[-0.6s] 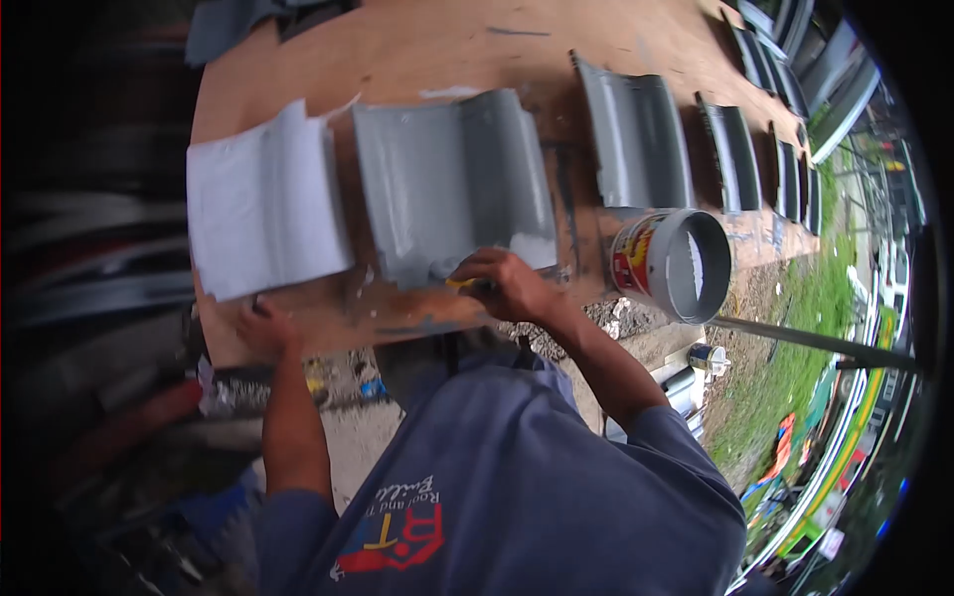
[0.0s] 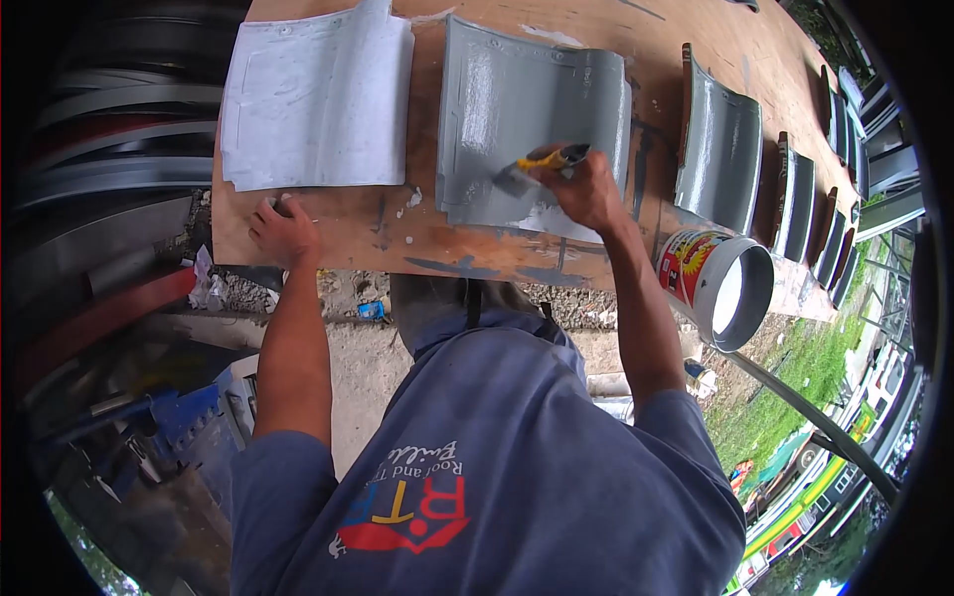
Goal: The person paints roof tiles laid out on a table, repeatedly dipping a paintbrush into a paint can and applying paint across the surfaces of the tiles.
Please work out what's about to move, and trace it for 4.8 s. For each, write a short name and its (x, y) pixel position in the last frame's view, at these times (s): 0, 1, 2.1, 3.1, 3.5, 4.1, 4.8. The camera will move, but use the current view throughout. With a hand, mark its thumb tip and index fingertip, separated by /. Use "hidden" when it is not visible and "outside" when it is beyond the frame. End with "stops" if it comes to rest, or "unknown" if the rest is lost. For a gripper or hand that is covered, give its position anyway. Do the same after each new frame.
yellow-handled paintbrush: (543, 162) (552, 284) (524, 278) (528, 275) (552, 281) (686, 220) (616, 275)
right hand: (537, 173)/(537, 157) (549, 298)/(546, 266) (537, 287)/(522, 270) (540, 281)/(532, 275) (565, 284)/(555, 274) (679, 211)/(679, 207) (610, 274)/(629, 268)

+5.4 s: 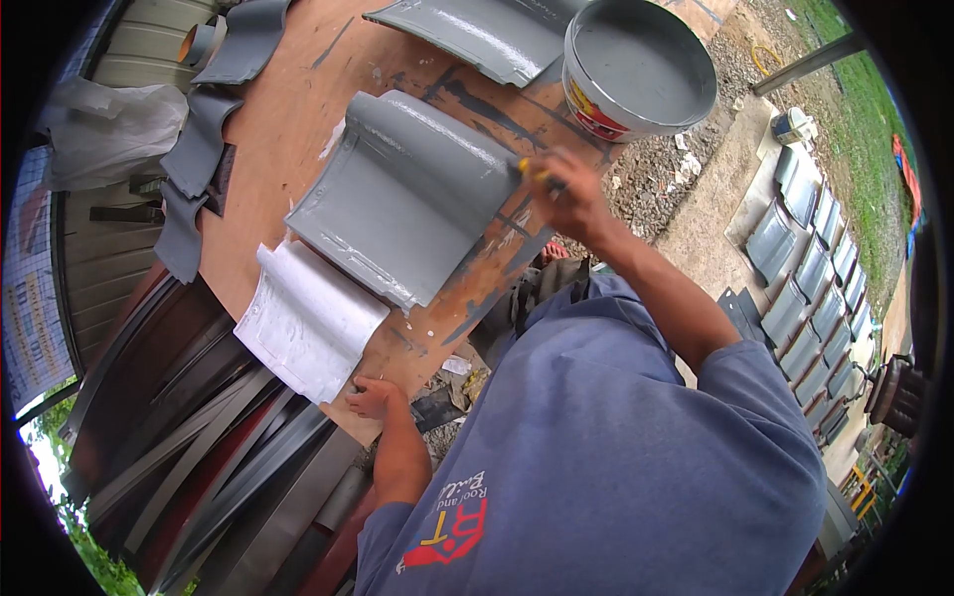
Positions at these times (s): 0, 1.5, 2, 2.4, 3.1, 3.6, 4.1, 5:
yellow-handled paintbrush: (537, 173) (538, 248) (569, 214) (574, 200) (540, 270) (574, 215) (594, 198) (503, 291)
right hand: (528, 180)/(533, 171) (537, 257)/(533, 241) (567, 211)/(567, 200) (578, 192)/(571, 195) (536, 276)/(539, 256) (572, 238)/(568, 213) (591, 200)/(593, 183) (497, 302)/(497, 288)

